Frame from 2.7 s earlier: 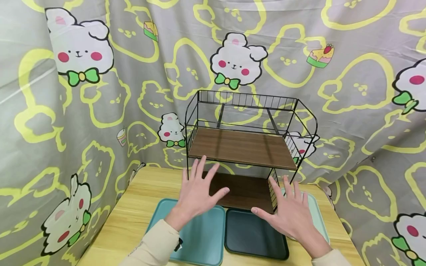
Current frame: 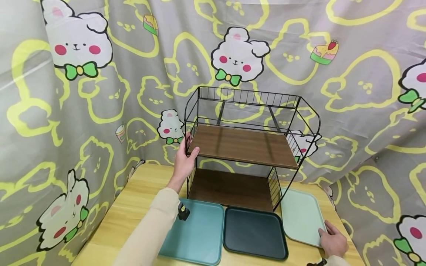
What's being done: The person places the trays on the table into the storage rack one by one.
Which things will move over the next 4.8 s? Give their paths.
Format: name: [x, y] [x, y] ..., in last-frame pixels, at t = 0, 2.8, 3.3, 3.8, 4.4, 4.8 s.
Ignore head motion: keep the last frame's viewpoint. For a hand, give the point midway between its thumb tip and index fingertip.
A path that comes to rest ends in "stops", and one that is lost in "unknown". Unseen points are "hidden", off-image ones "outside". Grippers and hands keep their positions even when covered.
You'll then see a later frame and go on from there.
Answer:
light green tray: [304, 217] hidden [336, 218] [311, 204] [279, 175] [273, 162]

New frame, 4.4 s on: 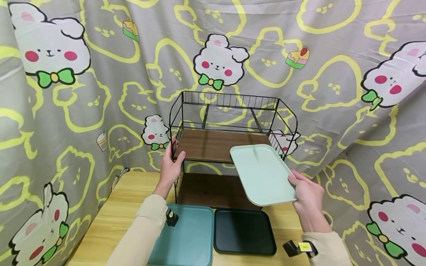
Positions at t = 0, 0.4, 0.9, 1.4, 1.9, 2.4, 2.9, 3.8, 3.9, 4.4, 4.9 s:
light green tray: [263, 174] [257, 161] [253, 154] [252, 152] stops
right hand: [291, 172] [284, 167] [279, 161] [277, 158] [275, 159] [280, 159] [272, 195] [261, 216] stops

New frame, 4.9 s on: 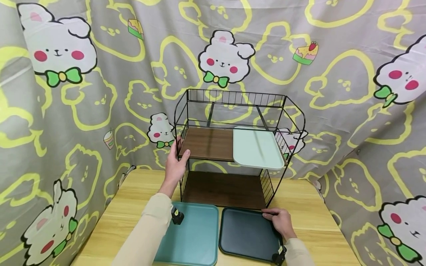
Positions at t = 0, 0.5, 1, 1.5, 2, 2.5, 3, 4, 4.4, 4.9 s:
dark green tray: [250, 234] [252, 234] [253, 233] [249, 225] [245, 210] [242, 202] [240, 201] [225, 194] [216, 182] [216, 166]
right hand: [264, 214] [268, 213] [270, 212] [271, 208] [273, 200] [273, 197] [273, 196] [260, 190] [249, 183] [244, 171]

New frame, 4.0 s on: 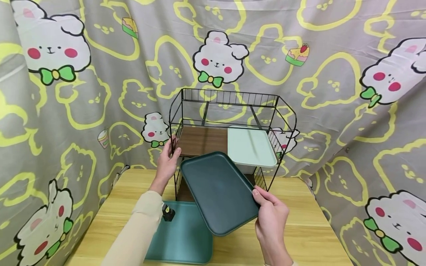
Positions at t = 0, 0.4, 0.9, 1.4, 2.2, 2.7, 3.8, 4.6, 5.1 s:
dark green tray: [220, 192] [211, 181] [210, 164] [208, 152] [203, 145] stops
right hand: [254, 187] [243, 181] [238, 169] [233, 160] [227, 152] [226, 149] [228, 157] [215, 220] [212, 222]

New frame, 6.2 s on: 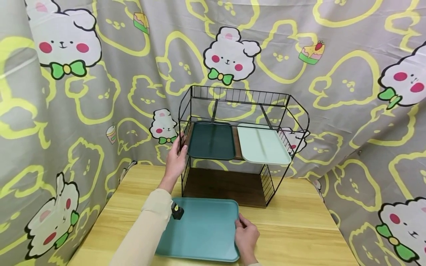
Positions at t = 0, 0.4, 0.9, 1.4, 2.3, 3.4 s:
large teal tray: [199, 228] [211, 225] [222, 209] [221, 197] [221, 192] hidden
right hand: [239, 219] [252, 216] [261, 206] [257, 193] [255, 191] unknown

